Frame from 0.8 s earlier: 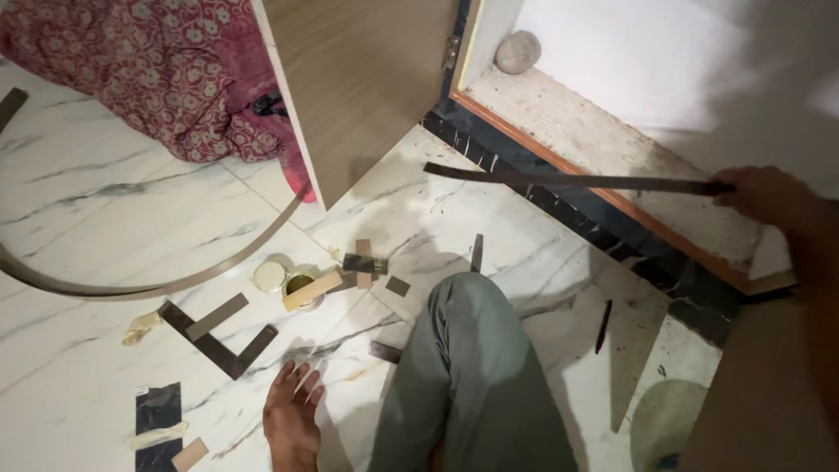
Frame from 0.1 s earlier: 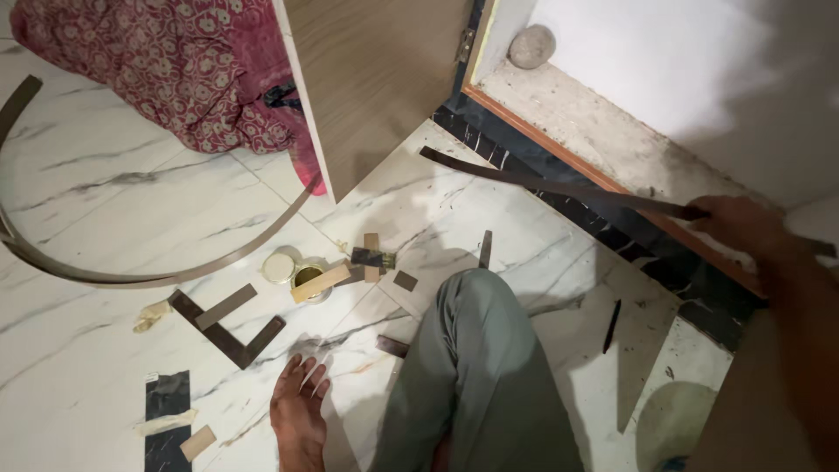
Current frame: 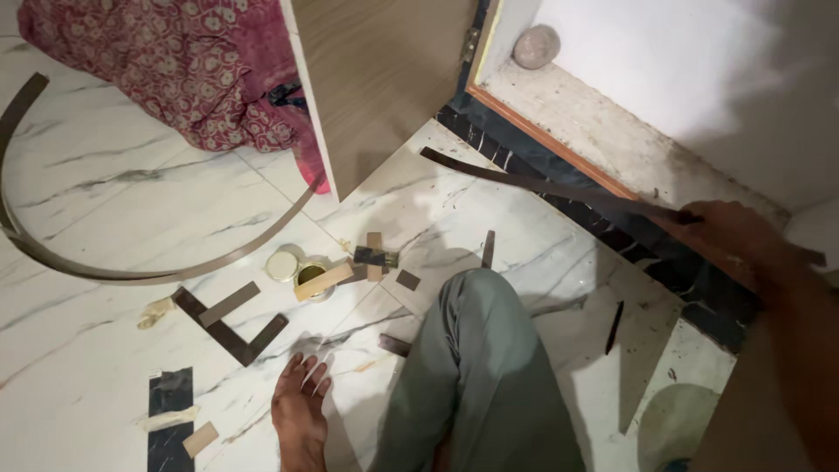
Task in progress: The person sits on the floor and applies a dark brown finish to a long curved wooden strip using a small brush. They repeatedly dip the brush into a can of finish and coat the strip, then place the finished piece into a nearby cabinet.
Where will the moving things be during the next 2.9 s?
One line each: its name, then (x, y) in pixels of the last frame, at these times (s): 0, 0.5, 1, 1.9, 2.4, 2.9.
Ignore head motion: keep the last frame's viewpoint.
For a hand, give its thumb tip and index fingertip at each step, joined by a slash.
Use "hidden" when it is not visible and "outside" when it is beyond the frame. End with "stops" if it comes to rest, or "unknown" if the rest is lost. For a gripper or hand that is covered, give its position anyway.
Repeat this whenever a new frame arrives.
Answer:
dark brown wooden strip: (621, 205) (547, 212) (482, 226) (175, 311) (128, 334) (107, 343)
left hand: (298, 367)/(300, 355) (299, 376)/(302, 363) (301, 372)/(304, 356) outside/(29, 469) outside outside
right hand: (686, 231)/(686, 220) (629, 237)/(630, 222) (575, 239)/(571, 224) (270, 358)/(281, 341) (192, 365)/(211, 347) (179, 384)/(198, 360)

